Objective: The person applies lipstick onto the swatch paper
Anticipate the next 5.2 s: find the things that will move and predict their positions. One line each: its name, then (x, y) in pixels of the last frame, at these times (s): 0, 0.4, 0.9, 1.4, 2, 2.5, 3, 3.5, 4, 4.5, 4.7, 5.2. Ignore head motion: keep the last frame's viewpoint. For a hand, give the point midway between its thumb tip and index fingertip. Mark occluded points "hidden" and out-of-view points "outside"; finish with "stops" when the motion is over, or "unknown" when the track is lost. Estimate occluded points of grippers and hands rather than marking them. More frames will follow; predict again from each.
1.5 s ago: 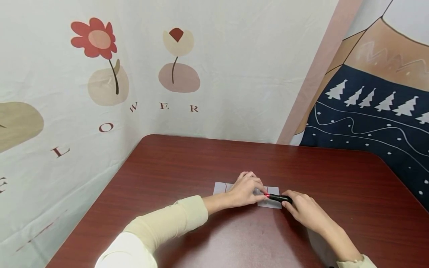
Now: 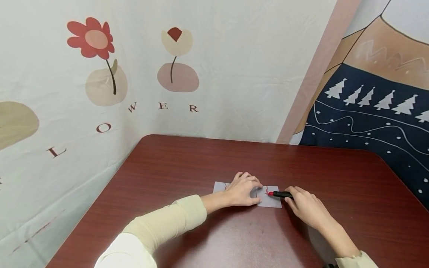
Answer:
red lipstick in black tube: (281, 194) (280, 194) (281, 196) (281, 197) (281, 197) (281, 198) (281, 199) (282, 200) (282, 202) (282, 203) stops
right hand: (280, 197) (279, 197) (280, 199) (279, 199) (280, 200) (279, 202) (280, 203) (280, 203) (280, 205) (280, 206) stops

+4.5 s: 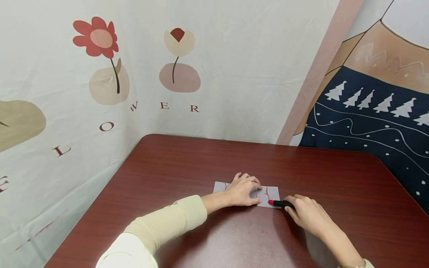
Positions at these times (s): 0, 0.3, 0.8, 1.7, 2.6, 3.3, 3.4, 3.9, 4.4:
red lipstick in black tube: (282, 203) (282, 204) (282, 206) (283, 207) (290, 203) (295, 192) (294, 198) (270, 251) (261, 261)
right hand: (280, 206) (280, 207) (281, 209) (281, 211) (288, 207) (292, 200) (290, 207) (266, 254) outside

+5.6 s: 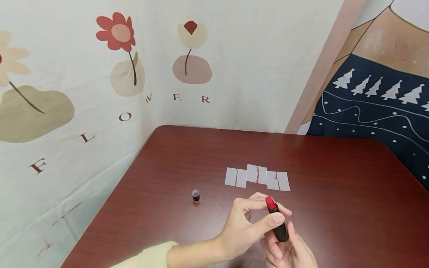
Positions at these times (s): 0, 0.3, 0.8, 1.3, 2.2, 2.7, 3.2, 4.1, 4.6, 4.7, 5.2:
left hand: (279, 218) (278, 214) (278, 218) (279, 221) (281, 230) (281, 234) (280, 235) (279, 220) (279, 220) (277, 218) (279, 216)

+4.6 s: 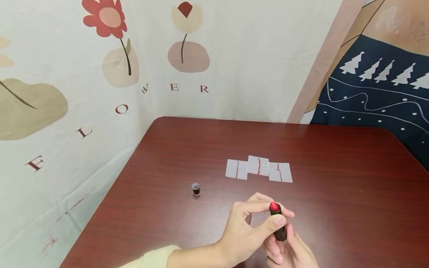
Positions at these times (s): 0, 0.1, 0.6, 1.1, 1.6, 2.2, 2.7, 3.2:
red lipstick in black tube: (278, 222) (277, 221) (277, 219) (298, 211) (293, 211) (271, 229) (277, 228) (261, 156)
black lipstick cap with clear top: (196, 189) (196, 189) (196, 189) (196, 189) (203, 187) (244, 218) (260, 216) (251, 146)
left hand: (282, 219) (280, 217) (282, 215) (196, 184) (202, 194) (246, 234) (262, 232) (250, 156)
right hand: (272, 230) (271, 227) (272, 225) (292, 221) (290, 223) (277, 239) (276, 235) (305, 222)

